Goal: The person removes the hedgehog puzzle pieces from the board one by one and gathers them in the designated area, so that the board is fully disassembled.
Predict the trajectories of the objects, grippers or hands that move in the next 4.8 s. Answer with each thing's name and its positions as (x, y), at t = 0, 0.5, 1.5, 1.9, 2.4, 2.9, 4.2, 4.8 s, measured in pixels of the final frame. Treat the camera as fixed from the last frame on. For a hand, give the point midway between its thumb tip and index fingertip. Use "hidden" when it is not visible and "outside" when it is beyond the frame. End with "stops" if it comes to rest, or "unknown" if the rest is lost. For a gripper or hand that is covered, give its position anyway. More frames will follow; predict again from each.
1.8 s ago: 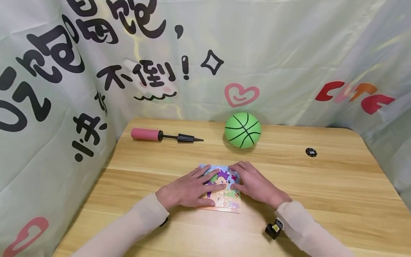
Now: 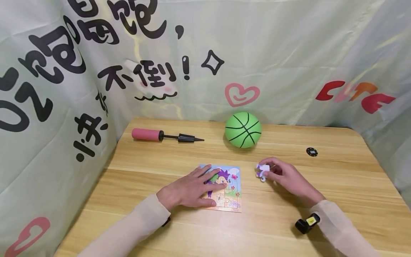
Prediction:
puzzle piece with cloud and pink butterfly: (263, 171) (301, 171) (309, 172) stops
puzzle piece with purple spikes and leaf: (220, 173) (220, 173) (220, 173) (220, 173) (220, 173) (220, 173) (219, 173) (243, 169)
right hand: (265, 170) (304, 168) (314, 170) (314, 170) (298, 163) (251, 169) (228, 173) (255, 170)

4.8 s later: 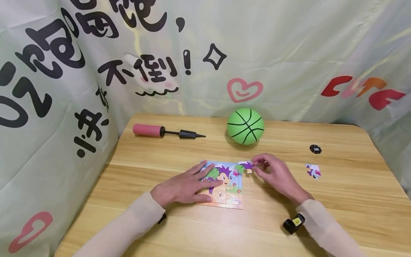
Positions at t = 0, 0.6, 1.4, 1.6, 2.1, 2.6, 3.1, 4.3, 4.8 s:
puzzle piece with purple spikes and leaf: (245, 167) (286, 167) (291, 168) stops
right hand: (257, 167) (299, 167) (304, 169) (304, 169) (303, 168) (265, 168) (229, 169) (215, 175) (217, 173)

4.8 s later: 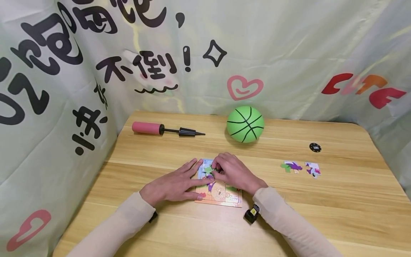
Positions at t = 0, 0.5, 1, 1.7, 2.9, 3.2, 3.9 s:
blue corner puzzle piece with green leaf: (208, 168) (222, 167) (253, 164) (271, 165) stops
right hand: (216, 171) (232, 171) (262, 169) (280, 169) (261, 175) (248, 177) (239, 182)

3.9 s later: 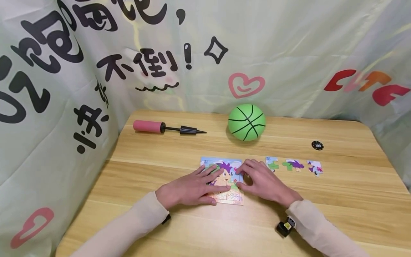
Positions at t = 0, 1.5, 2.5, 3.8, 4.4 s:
puzzle piece with hedgehog snout and flower: (233, 180) (252, 172) (319, 186) stops
right hand: (240, 181) (259, 171) (330, 183) stops

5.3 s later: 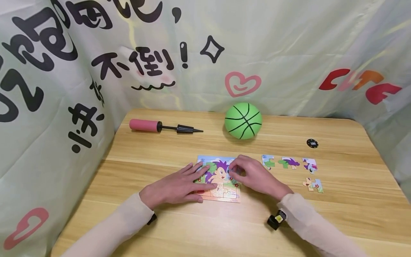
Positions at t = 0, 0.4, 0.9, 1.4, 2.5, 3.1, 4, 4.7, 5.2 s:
peach puzzle piece with hedgehog body: (218, 178) (218, 178) (218, 177) (228, 169) (292, 182) (293, 182) hidden (293, 182) (293, 182)
right hand: (234, 173) (225, 176) (226, 175) (237, 167) (302, 178) (302, 180) (278, 174) (224, 174) (214, 177)

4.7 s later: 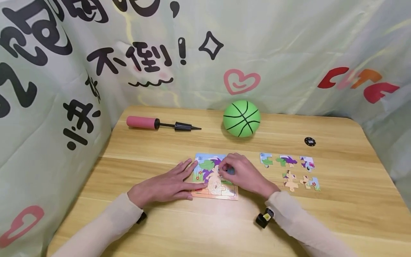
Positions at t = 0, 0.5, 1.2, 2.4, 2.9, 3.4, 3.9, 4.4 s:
puzzle piece with purple spikes and flower: (204, 175) (204, 175) (204, 173) (280, 164) (270, 176) (269, 178) (270, 178) hidden
right hand: (222, 172) (212, 175) (216, 172) (291, 170) (281, 179) (282, 182) (281, 181) (264, 182)

